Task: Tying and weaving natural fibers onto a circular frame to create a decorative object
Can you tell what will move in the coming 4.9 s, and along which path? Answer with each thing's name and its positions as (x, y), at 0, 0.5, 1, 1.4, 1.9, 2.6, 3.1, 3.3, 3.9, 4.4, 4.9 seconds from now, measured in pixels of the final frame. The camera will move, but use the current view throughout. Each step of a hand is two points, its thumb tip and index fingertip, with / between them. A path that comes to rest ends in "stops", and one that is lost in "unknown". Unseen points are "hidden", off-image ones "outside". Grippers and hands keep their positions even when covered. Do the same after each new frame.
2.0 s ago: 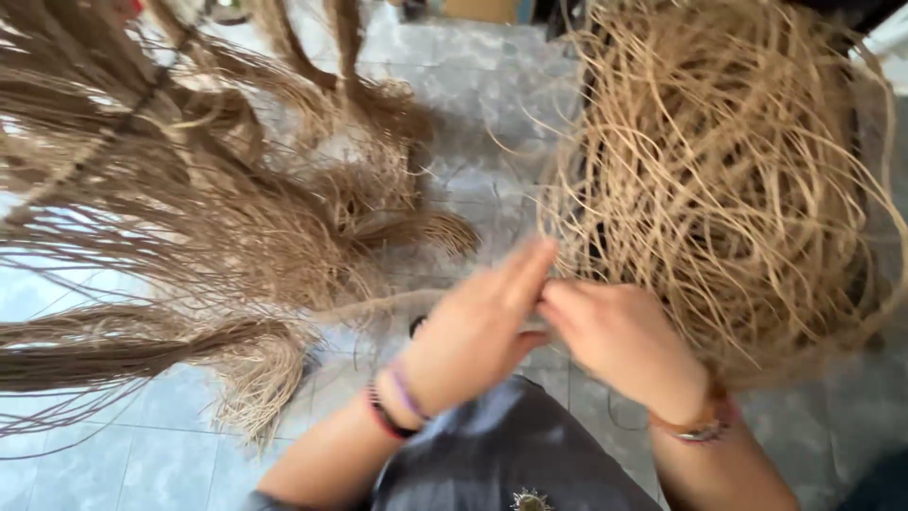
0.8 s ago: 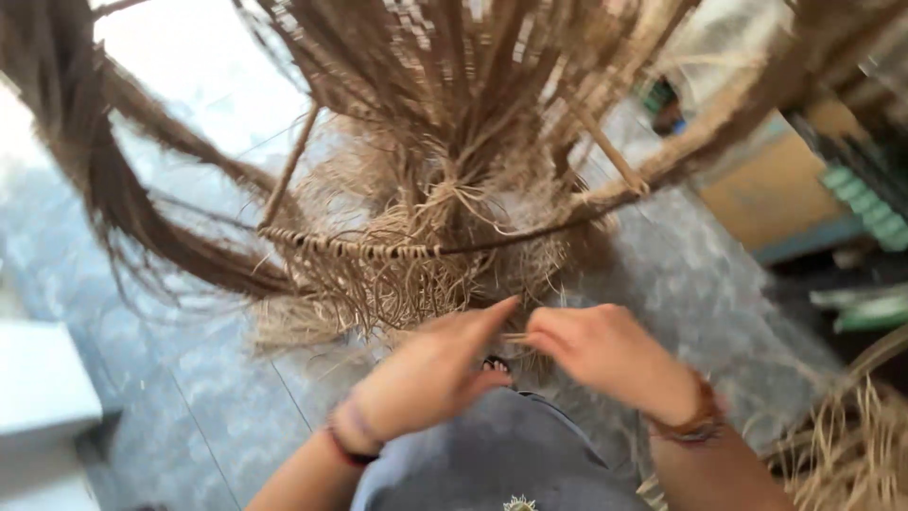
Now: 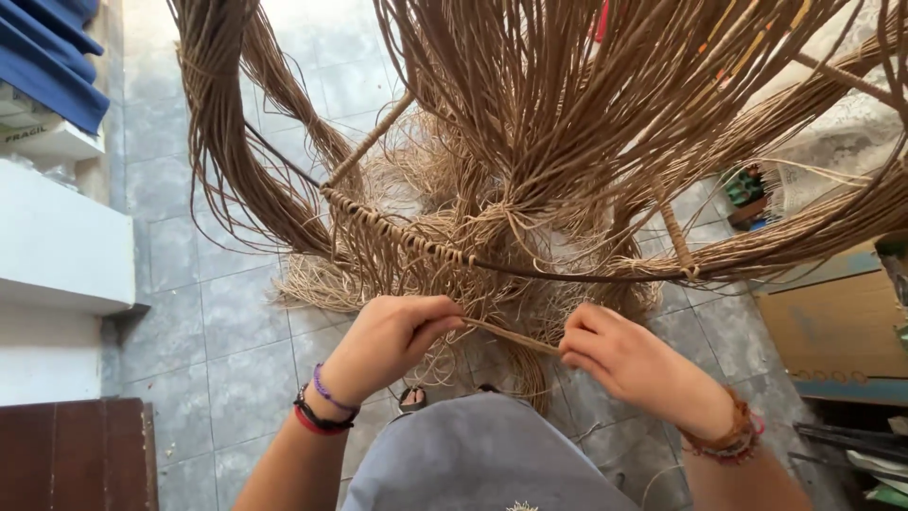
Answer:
long tan fiber strand: (511, 336) (515, 325) (536, 237) (558, 287) (565, 288) (558, 296) (550, 300) (550, 304) (544, 304) (540, 297) (539, 306)
left hand: (461, 322)/(457, 325) (459, 324)/(460, 326) (528, 327)/(535, 282) (531, 297)/(530, 288) (579, 332)/(578, 318) (557, 335)/(556, 323) (556, 350)/(550, 295) (558, 333)/(549, 334) (549, 334)/(535, 328) (555, 331)/(548, 334) (529, 355)/(497, 365)
right hand: (563, 357)/(569, 359) (577, 342)/(568, 332) (565, 246)/(565, 239) (576, 314)/(604, 268) (569, 339)/(577, 334) (565, 330)/(558, 341) (563, 323)/(556, 325) (566, 327)/(560, 333) (567, 324)/(556, 321) (567, 323)/(554, 323) (563, 317)/(550, 319)

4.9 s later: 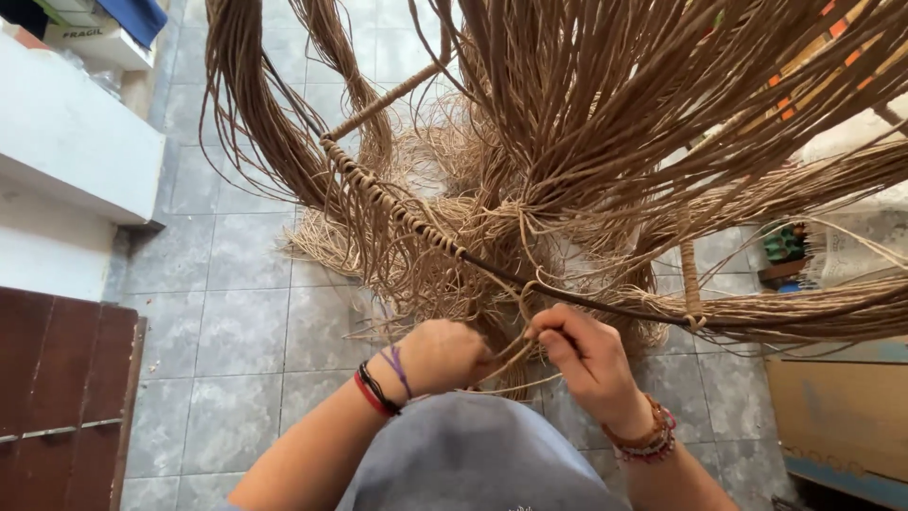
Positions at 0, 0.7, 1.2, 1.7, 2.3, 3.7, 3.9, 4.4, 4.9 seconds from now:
long tan fiber strand: (525, 315) (518, 310) (517, 295) (504, 296) (499, 291) (481, 263) (483, 280) (464, 259) hidden
left hand: (504, 362)/(470, 365) (523, 368)/(507, 354) (490, 360)/(511, 306) (435, 193)/(436, 256) (407, 178)/(423, 242) (460, 284)/(480, 261) (449, 303)/(479, 281) (448, 369)/(469, 384) outside
right hand: (544, 332)/(531, 331) (532, 341)/(518, 340) (526, 331)/(513, 320) (517, 330)/(506, 322) (507, 331)/(494, 332) (488, 274)/(527, 296) (479, 268)/(493, 273) (490, 354)/(504, 315) outside

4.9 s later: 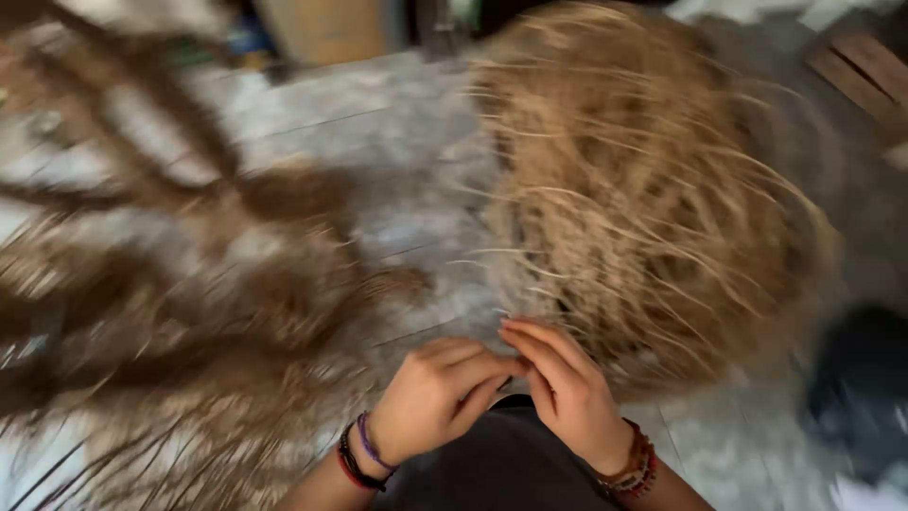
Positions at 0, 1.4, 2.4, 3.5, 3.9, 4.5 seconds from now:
long tan fiber strand: hidden (770, 275) (784, 285) (768, 283) (773, 264) (800, 258)
left hand: (506, 376)/(525, 372) (806, 209)/(837, 235) (842, 264)/(860, 298) (820, 183)/(819, 193) (809, 170)/(804, 206) (806, 224)/(800, 254)
right hand: (521, 361)/(500, 331) (756, 321)/(752, 310) (746, 293)/(744, 294) (766, 348)/(767, 346) (762, 312)/(749, 320) (829, 280)/(801, 258)

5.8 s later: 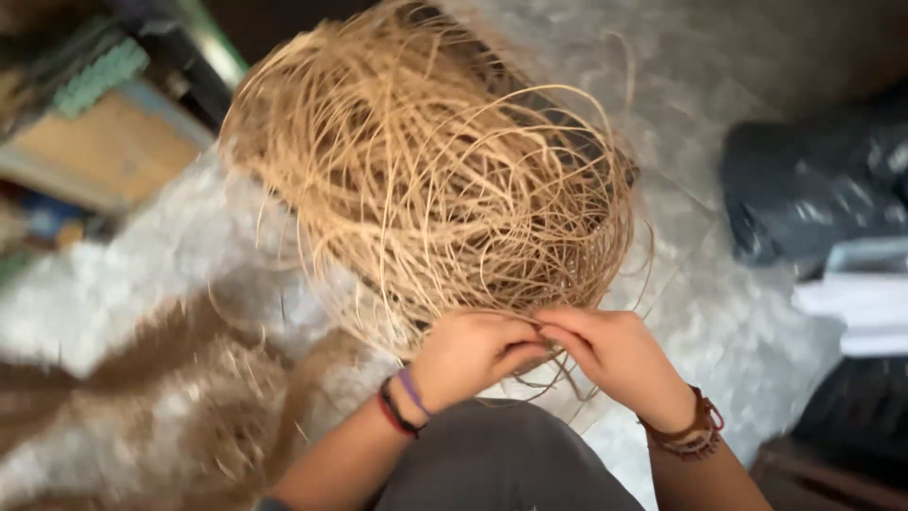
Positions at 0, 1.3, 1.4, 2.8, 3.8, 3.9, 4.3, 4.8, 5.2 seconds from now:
long tan fiber strand: (539, 326) outside outside outside outside outside outside outside outside
left hand: (548, 356)/(543, 343) outside outside outside outside outside outside outside outside
right hand: (547, 334)/(533, 318) outside outside outside outside outside outside outside outside

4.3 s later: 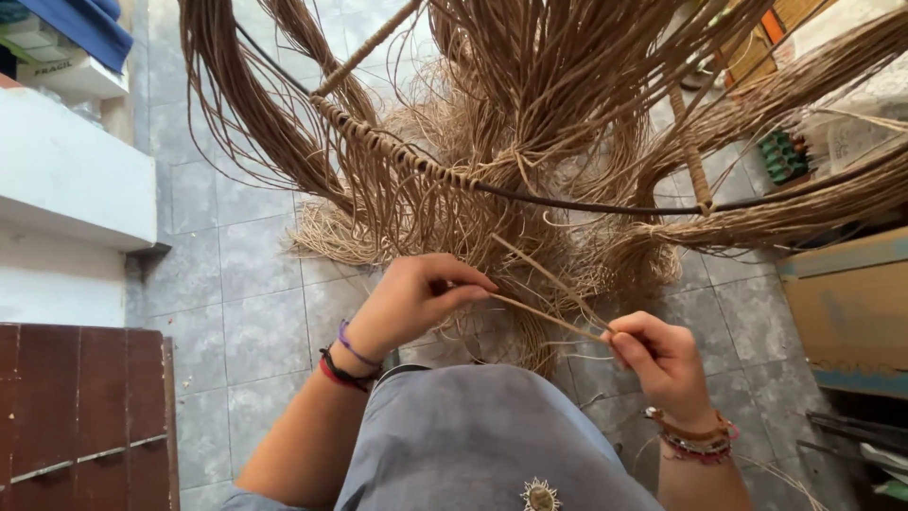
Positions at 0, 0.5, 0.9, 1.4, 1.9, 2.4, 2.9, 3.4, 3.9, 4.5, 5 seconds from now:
long tan fiber strand: (550, 317) (542, 324) (546, 328) (557, 332) (545, 309) (519, 314) (529, 314) (527, 300) (509, 280) (523, 283) (554, 201)
left hand: (486, 292)/(492, 290) (507, 340)/(505, 232) (502, 324)/(509, 271) (555, 373)/(579, 279) (506, 369)/(517, 276) (521, 367)/(529, 257) (534, 338)/(537, 271) (519, 314)/(528, 273) (445, 270)/(461, 263) (461, 279)/(474, 268) (520, 329)/(537, 310)
right hand: (619, 335)/(605, 340) (597, 345)/(583, 349) (606, 348)/(595, 356) (561, 338)/(558, 334) (591, 324)/(588, 322) (537, 322)/(543, 316) (525, 325)/(531, 322) (529, 305)/(538, 304) (573, 283)/(545, 284) (578, 296)/(576, 297) (603, 218)/(593, 192)

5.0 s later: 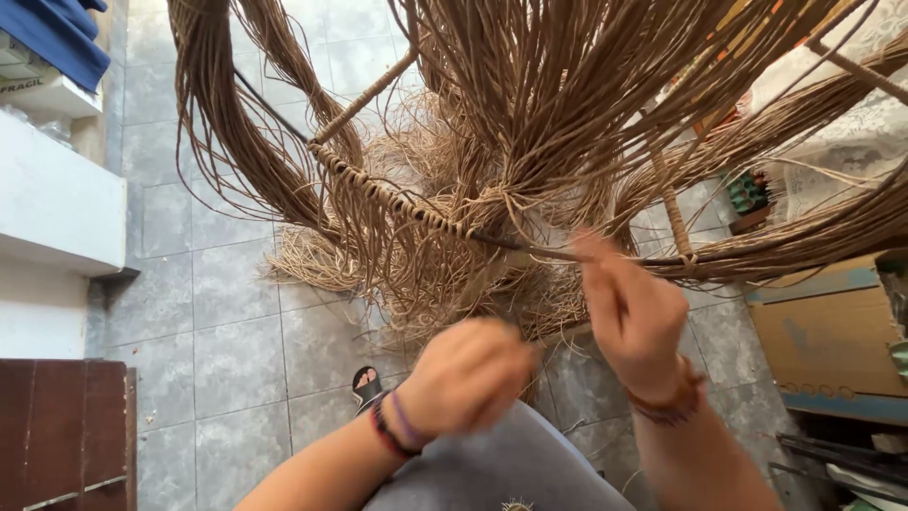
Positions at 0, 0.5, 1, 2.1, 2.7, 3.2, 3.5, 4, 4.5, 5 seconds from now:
long tan fiber strand: (546, 253) (554, 256) (561, 264) (540, 297) (546, 290) (534, 297) (530, 293) (521, 300) (507, 296) (493, 268)
left hand: (515, 378)/(531, 358) (526, 285)/(527, 289) (572, 287)/(567, 278) (517, 332)/(518, 367) (549, 336)/(547, 351) (534, 385)/(530, 377) (527, 385)/(521, 377) (513, 366)/(492, 362) (488, 360)/(485, 351) (478, 307)/(493, 274)
right hand: (593, 270)/(583, 245) (563, 287)/(590, 249) (560, 315)/(568, 312) (546, 312)/(552, 303) (549, 313)/(552, 305) (542, 322)/(543, 313) (537, 317)/(538, 311) (529, 322)/(530, 311) (515, 314)/(515, 301) (508, 299)/(507, 296)

